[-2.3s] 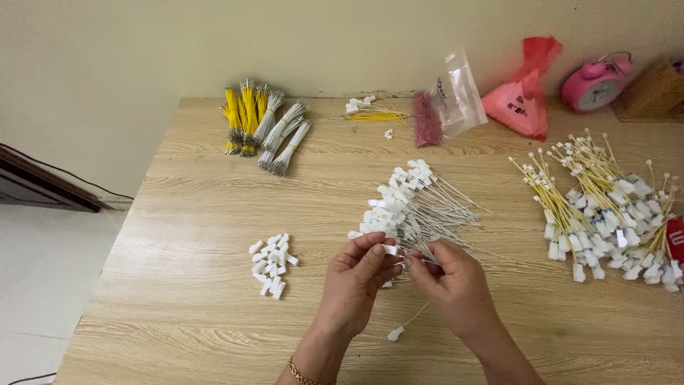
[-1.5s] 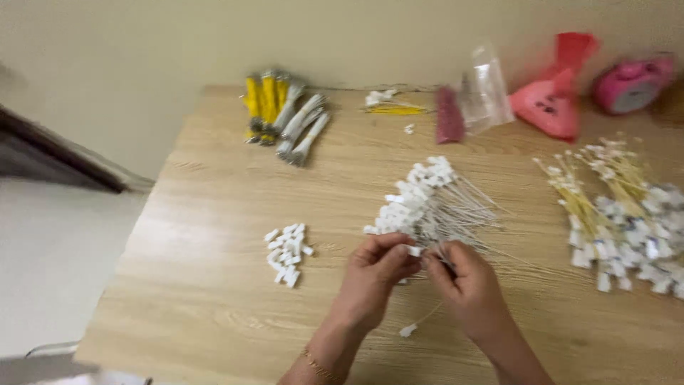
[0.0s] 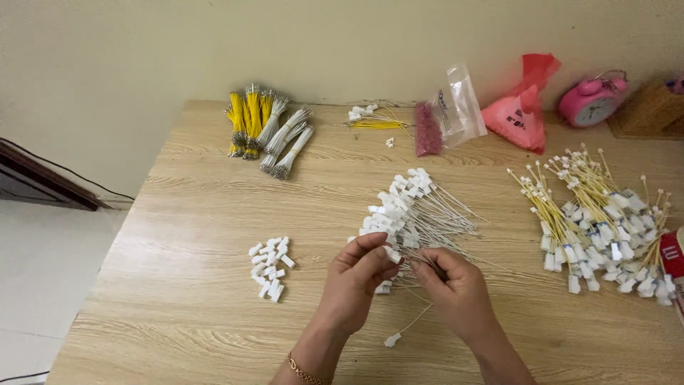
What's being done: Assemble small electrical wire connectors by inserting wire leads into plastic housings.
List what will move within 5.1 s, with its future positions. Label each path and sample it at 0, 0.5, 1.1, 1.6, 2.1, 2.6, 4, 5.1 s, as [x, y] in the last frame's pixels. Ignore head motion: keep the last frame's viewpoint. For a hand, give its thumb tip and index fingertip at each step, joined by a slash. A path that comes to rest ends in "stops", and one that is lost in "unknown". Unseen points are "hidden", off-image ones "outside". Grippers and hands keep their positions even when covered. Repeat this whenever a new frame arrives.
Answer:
bunch of white wire leads: [427, 262] [426, 266] [424, 267] [422, 245] [436, 252] [431, 264] [427, 263] [432, 256]
left hand: [380, 251]/[383, 239] [378, 252]/[383, 242] [383, 256]/[388, 248] [284, 266]/[293, 259] [337, 256]/[337, 250] [397, 256]/[402, 257] [391, 256]/[399, 249] [371, 241]/[375, 230]
right hand: [416, 267]/[413, 258] [410, 271]/[416, 269] [408, 266]/[413, 270] [421, 254]/[414, 243] [422, 259]/[418, 254] [414, 265]/[410, 261] [415, 267]/[419, 261] [412, 262]/[407, 260]

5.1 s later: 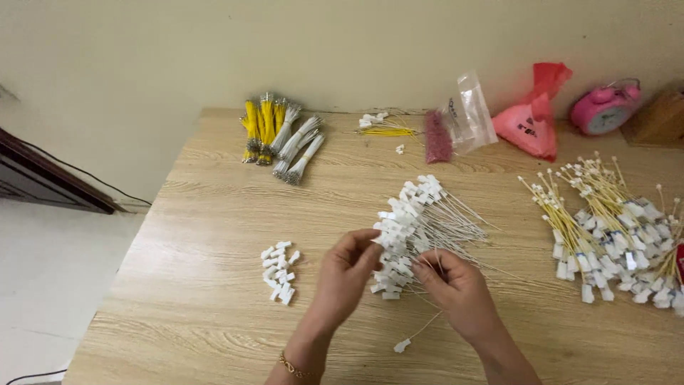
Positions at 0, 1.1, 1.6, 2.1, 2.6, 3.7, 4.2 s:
bunch of white wire leads: [438, 264] [439, 268] [431, 270] [429, 270] [426, 270] [427, 253] [434, 252]
left hand: [377, 248]/[381, 237] [380, 245]/[392, 242] [376, 244]/[391, 246] [379, 244]/[394, 249] [382, 246]/[393, 252] [329, 249]/[320, 237] [335, 250]/[338, 235]
right hand: [418, 269]/[414, 267] [421, 269]/[416, 262] [417, 274]/[418, 266] [416, 274]/[416, 263] [413, 274]/[419, 268] [422, 261]/[416, 255] [427, 258]/[422, 257]

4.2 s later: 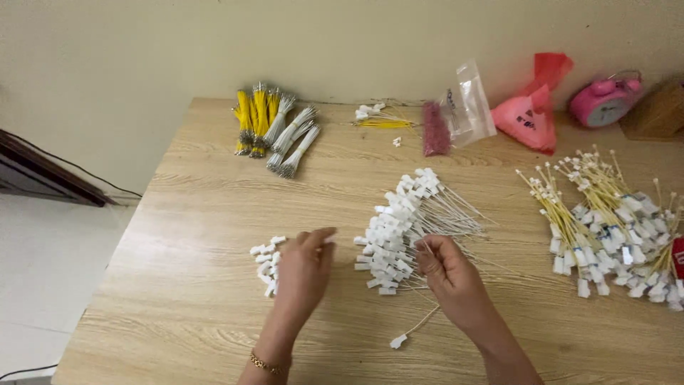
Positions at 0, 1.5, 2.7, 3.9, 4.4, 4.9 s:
bunch of white wire leads: [427, 248] [429, 260] [423, 247] [429, 255] [424, 260] [419, 263]
white plastic connector housing: [329, 240] [395, 249] hidden hidden hidden hidden
left hand: [327, 246]/[330, 231] [380, 241]/[387, 238] [281, 237]/[274, 234] [399, 254]/[403, 245] [389, 255]/[396, 248] [390, 256]/[397, 248]
right hand: [421, 254]/[415, 253] [415, 265]/[419, 259] [421, 253]/[418, 242] [419, 263]/[417, 258] [417, 268]/[417, 261] [412, 266]/[415, 262]

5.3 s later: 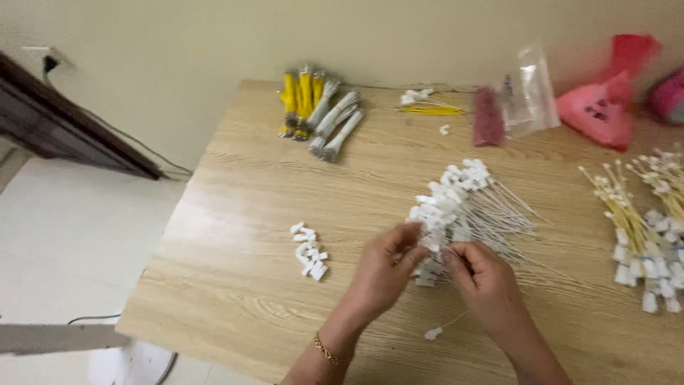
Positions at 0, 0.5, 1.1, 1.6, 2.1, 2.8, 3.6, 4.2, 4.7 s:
bunch of white wire leads: [453, 253] [469, 240] [458, 252] [458, 252] [456, 258] [457, 258] hidden hidden hidden
white plastic connector housing: hidden hidden hidden [409, 237] [431, 249] [439, 253] hidden hidden hidden
left hand: [426, 247]/[422, 227] [348, 242]/[314, 216] [350, 226]/[347, 219] [406, 241]/[404, 228] [425, 255]/[431, 241] [435, 260]/[440, 247] [430, 255]/[435, 246] [416, 265]/[421, 249] [456, 318]/[458, 282]
right hand: [447, 258]/[449, 252] [460, 249]/[464, 231] [454, 259]/[452, 249] [456, 259]/[453, 250] [460, 268]/[460, 257] [461, 267]/[466, 258] [449, 294]/[461, 264] [452, 275]/[462, 267] [437, 265]/[465, 230]

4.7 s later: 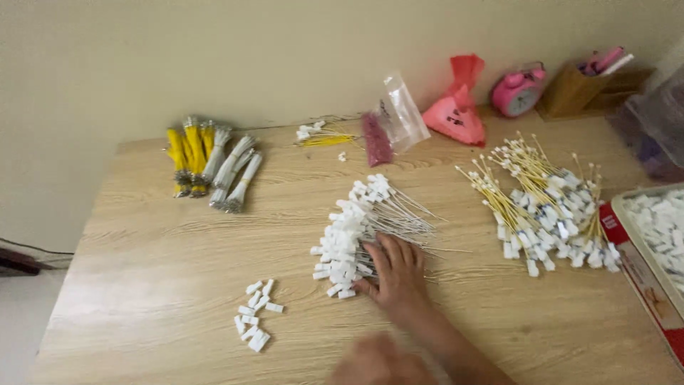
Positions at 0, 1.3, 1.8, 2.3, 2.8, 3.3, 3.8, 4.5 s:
yellow wire bundle: [178, 161] [161, 159] [165, 158] [130, 130] [343, 235] [342, 239] [346, 244] [328, 255]
left hand: [372, 337]/[363, 303] [160, 170]/[159, 169] [169, 154]/[158, 165] [122, 138]/[152, 144] [333, 253]/[348, 235] [343, 261]/[338, 228] [341, 260]/[350, 239] [320, 275]/[317, 245]

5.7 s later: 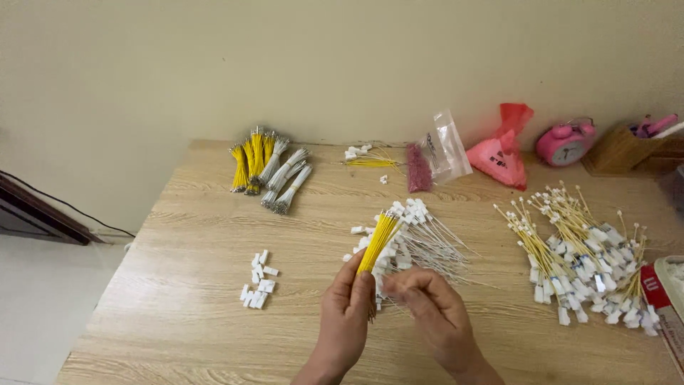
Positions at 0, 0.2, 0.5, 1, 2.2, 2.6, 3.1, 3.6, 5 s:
yellow wire bundle: [369, 262] [384, 280] [382, 298] [369, 274] [390, 313] [375, 291] [400, 365] hidden [565, 346]
left hand: [367, 277]/[368, 255] [378, 298]/[381, 271] [372, 310]/[385, 281] [372, 287]/[373, 263] [378, 321]/[397, 302] [365, 301]/[382, 278] [377, 360]/[391, 347] unknown
right hand: [408, 291]/[405, 295] [444, 253]/[438, 253] [422, 271]/[415, 275] [394, 292]/[395, 290] [427, 264]/[418, 267] [398, 295]/[396, 282] [448, 256]/[439, 252] [478, 194]/[479, 186] [568, 360]/[568, 335]

